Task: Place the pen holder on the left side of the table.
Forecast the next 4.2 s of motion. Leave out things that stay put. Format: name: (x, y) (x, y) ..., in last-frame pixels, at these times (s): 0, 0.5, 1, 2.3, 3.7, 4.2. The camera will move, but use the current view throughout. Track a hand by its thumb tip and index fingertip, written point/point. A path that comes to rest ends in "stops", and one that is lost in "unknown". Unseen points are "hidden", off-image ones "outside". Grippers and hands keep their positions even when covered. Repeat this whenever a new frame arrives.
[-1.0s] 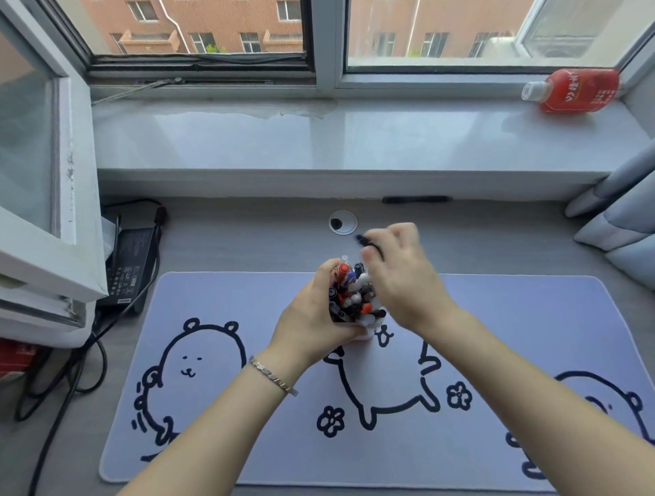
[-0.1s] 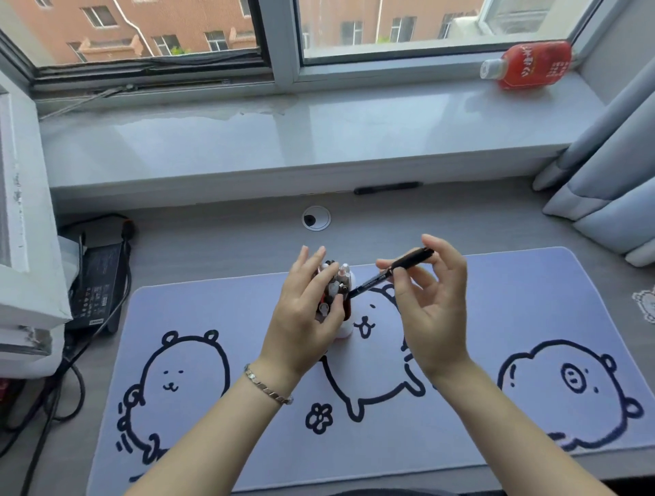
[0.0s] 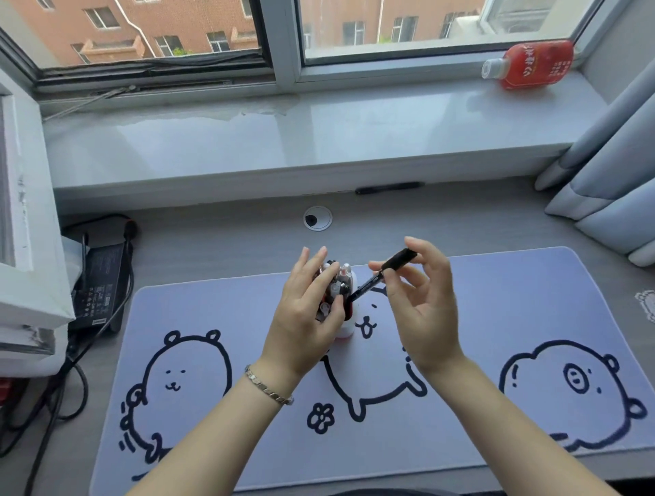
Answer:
white pen holder full of pens: (337, 302) (329, 296) (329, 292) (329, 302) (243, 240) (230, 232)
left hand: (336, 294)/(335, 261) (348, 321)/(343, 263) (347, 321)/(336, 253) (341, 333)/(330, 255) (277, 261)/(216, 214) (254, 243)/(200, 198)
right hand: (388, 269)/(404, 237) (359, 317)/(348, 293) (403, 199)/(386, 181) (347, 292)/(345, 273) (372, 272)/(367, 275) (374, 274)/(369, 276)

